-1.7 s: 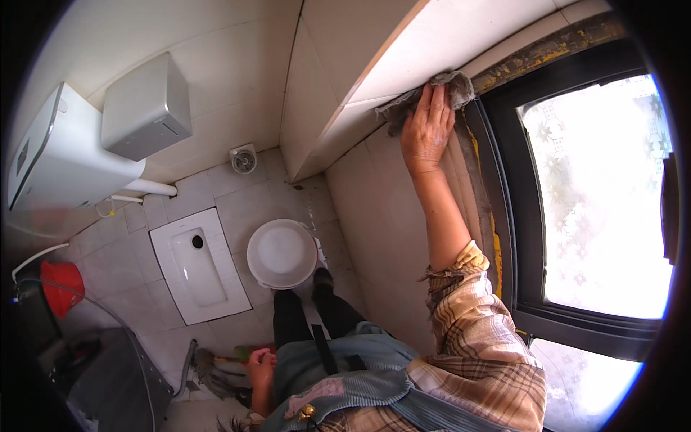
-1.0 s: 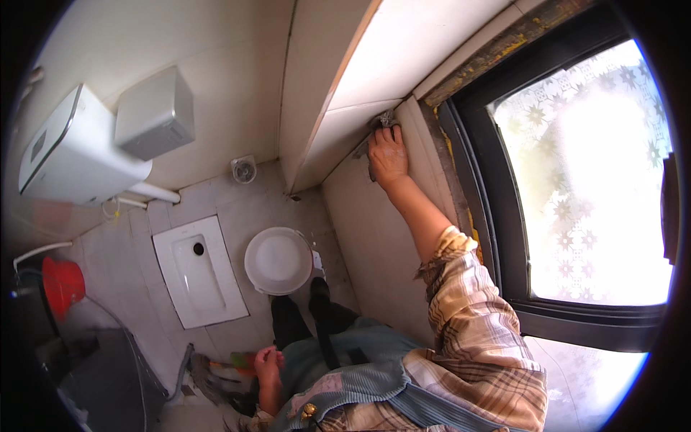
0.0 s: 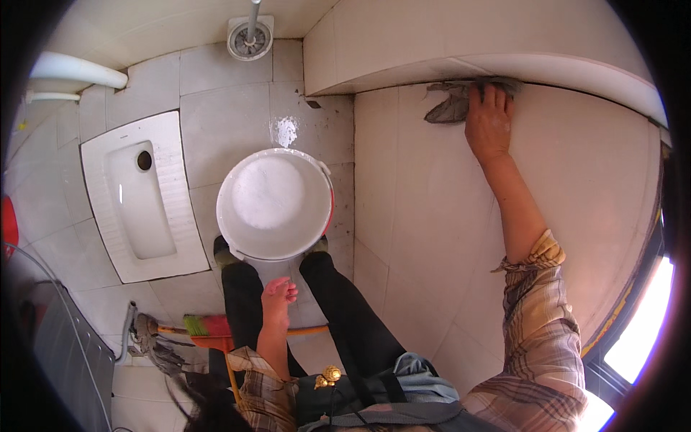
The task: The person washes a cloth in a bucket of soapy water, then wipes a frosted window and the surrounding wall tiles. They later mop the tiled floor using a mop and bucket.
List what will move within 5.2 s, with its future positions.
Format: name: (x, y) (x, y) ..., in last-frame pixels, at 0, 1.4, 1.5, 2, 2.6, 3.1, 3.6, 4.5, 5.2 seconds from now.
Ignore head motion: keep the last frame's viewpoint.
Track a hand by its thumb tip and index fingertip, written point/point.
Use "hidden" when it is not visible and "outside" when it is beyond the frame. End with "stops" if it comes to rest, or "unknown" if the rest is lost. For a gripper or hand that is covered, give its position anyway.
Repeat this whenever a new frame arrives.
gray cleaning cloth: (462, 98) (367, 108) (362, 109) (353, 105) (354, 136) (284, 187) (349, 182) (342, 107) (324, 116)
left hand: (285, 282)/(287, 279) (275, 287)/(279, 284) (271, 290)/(275, 286) (271, 286)/(276, 283) (277, 279)/(279, 275) (278, 275)/(282, 272) (277, 275)/(281, 270) (272, 276)/(278, 272) (280, 276)/(285, 273)
right hand: (477, 107)/(476, 90) (373, 111)/(371, 109) (368, 114)/(364, 111) (364, 111)/(362, 106) (370, 140)/(365, 133) (295, 200)/(290, 188) (363, 183)/(361, 177) (351, 116)/(349, 103) (328, 124)/(331, 112)

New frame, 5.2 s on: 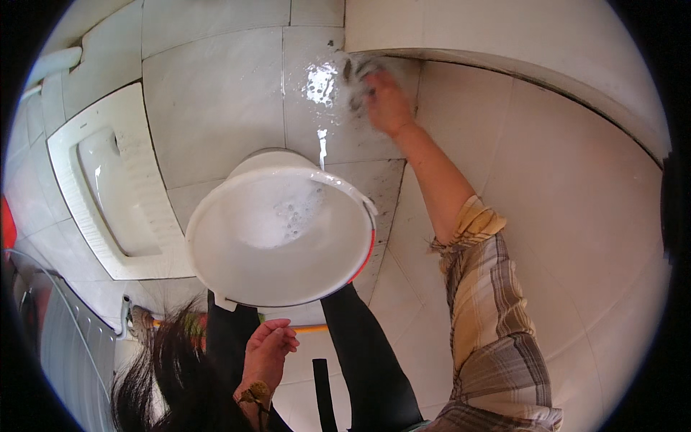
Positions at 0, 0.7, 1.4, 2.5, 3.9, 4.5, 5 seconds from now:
gray cleaning cloth: (363, 83) (404, 79) (403, 78) (393, 176) (421, 205) (477, 161) (388, 228)
right hand: (369, 95)/(375, 78) (426, 87)/(426, 82) (409, 84)/(419, 71) (396, 191)/(399, 189) (429, 220)/(429, 214) (495, 196)/(488, 179) (413, 272)/(403, 252)

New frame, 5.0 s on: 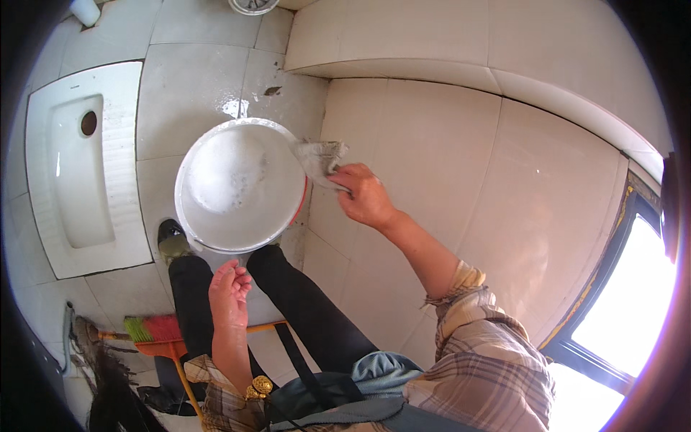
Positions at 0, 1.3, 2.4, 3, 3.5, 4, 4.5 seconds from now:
gray cleaning cloth: (323, 161) (304, 190) (546, 179) (535, 209) (509, 311) (460, 179) (412, 177)
left hand: (233, 270)/(236, 262) (221, 257)/(226, 252) (216, 268)/(218, 265) (217, 265)/(218, 262) (227, 271)/(228, 268) (232, 291)/(234, 286) (248, 290)/(249, 287)
right hand: (343, 191)/(334, 177) (329, 204)/(323, 189) (549, 206)/(548, 195) (541, 229)/(538, 212) (514, 329)/(511, 320) (462, 199)/(461, 183) (418, 198)/(416, 188)

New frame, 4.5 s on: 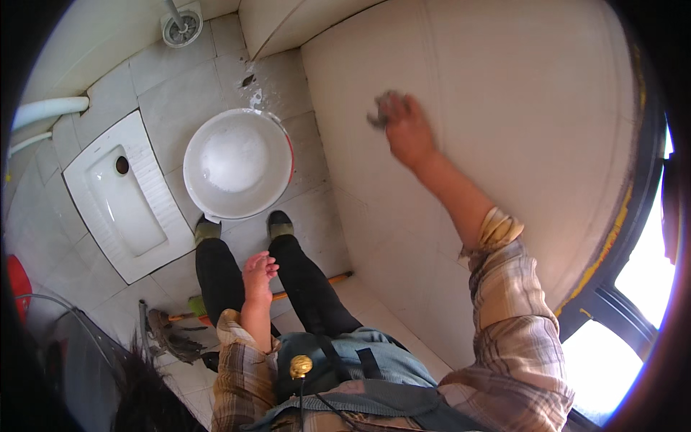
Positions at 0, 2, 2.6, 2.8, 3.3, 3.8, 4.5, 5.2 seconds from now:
gray cleaning cloth: (383, 110) (343, 155) (375, 233) (365, 180) (352, 208) (353, 235) (295, 201) (267, 230)
white plastic bucket with red handle grip: (238, 163) (238, 163) (238, 163) (238, 163) (238, 163) (238, 163) (235, 162) (277, 242)
left hand: (263, 255)/(266, 253) (250, 264)/(253, 262) (248, 262)/(251, 260) (245, 263)/(248, 261) (247, 264)/(250, 261) (246, 265)/(249, 262) (205, 204)/(202, 197) (220, 284)/(208, 253)
right hand: (396, 129)/(393, 120) (350, 174)/(350, 168) (381, 248)/(376, 238) (373, 204)/(371, 196) (353, 218)/(354, 213) (344, 241)/(347, 233) (302, 210)/(298, 208) (254, 242)/(255, 238)

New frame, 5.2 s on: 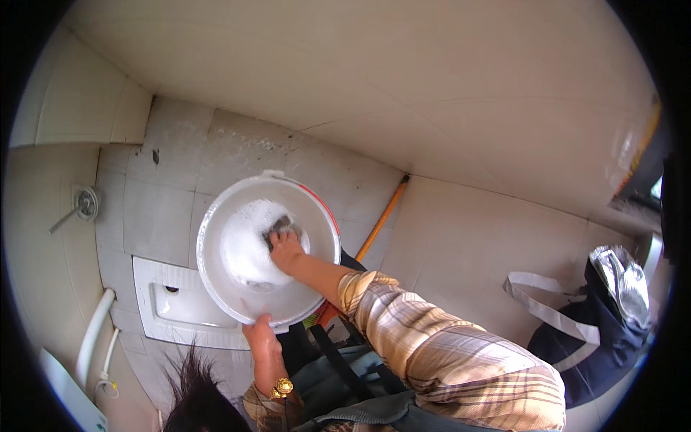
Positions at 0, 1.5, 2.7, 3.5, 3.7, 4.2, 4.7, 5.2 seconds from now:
gray cleaning cloth: (280, 230) (451, 182) (570, 196) (573, 211) (558, 217) (515, 219) (467, 230) (474, 195)
white plastic bucket with red handle grip: (268, 251) (299, 259) (293, 263) (294, 260) (294, 259) (285, 256) (284, 248) (290, 254)
left hand: (268, 315)/(246, 297) (275, 319)/(260, 301) (266, 324)/(250, 304) (264, 321)/(252, 305) (265, 317)/(253, 302) (258, 316)/(244, 299) (262, 302)/(251, 290) (269, 304)/(253, 291)
right hand: (277, 251)/(279, 245) (459, 183)/(456, 180) (573, 201)/(593, 199) (564, 217)/(579, 204) (548, 223)/(555, 211) (510, 224)/(512, 212) (461, 239)/(461, 228) (468, 207)/(467, 199)

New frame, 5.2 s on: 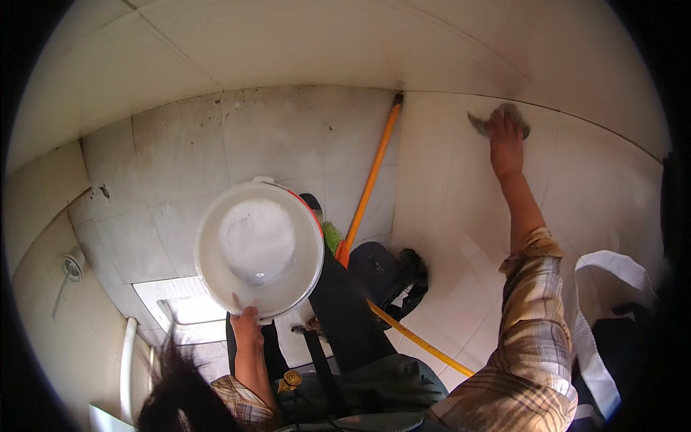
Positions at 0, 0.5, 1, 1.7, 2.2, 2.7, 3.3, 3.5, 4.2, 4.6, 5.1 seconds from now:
gray cleaning cloth: (500, 121) (371, 183) (239, 239) hidden hidden hidden hidden hidden hidden hidden hidden
white plastic bucket with red handle grip: (259, 249) (257, 251) (249, 252) (227, 256) (216, 270) (169, 350) (154, 378) (144, 390) (152, 389) (146, 368) (130, 358)
gray rag mop with orange handle: (354, 225) (354, 225) (354, 226) (377, 247) (403, 280) (440, 315) hidden hidden hidden (424, 255) (403, 340)
left hand: (253, 310)/(237, 295) (258, 308)/(244, 295) (252, 312)/(234, 296) (245, 321)/(227, 304) (239, 333)/(228, 319) (214, 400)/(204, 383) (201, 404)/(195, 390) (199, 416)/(192, 400) (207, 411)/(202, 399) (200, 409)/(198, 400) (176, 409)/(171, 394)
right hand: (493, 138)/(490, 126) (385, 195)/(380, 179) (366, 200)/(361, 191) (392, 217)/(392, 213) (425, 276)/(423, 269) (471, 326)/(467, 310) (363, 336)/(375, 304) (243, 373)/(256, 336) (250, 377)/(287, 335) (531, 360)/(544, 343) (447, 423)/(454, 417)

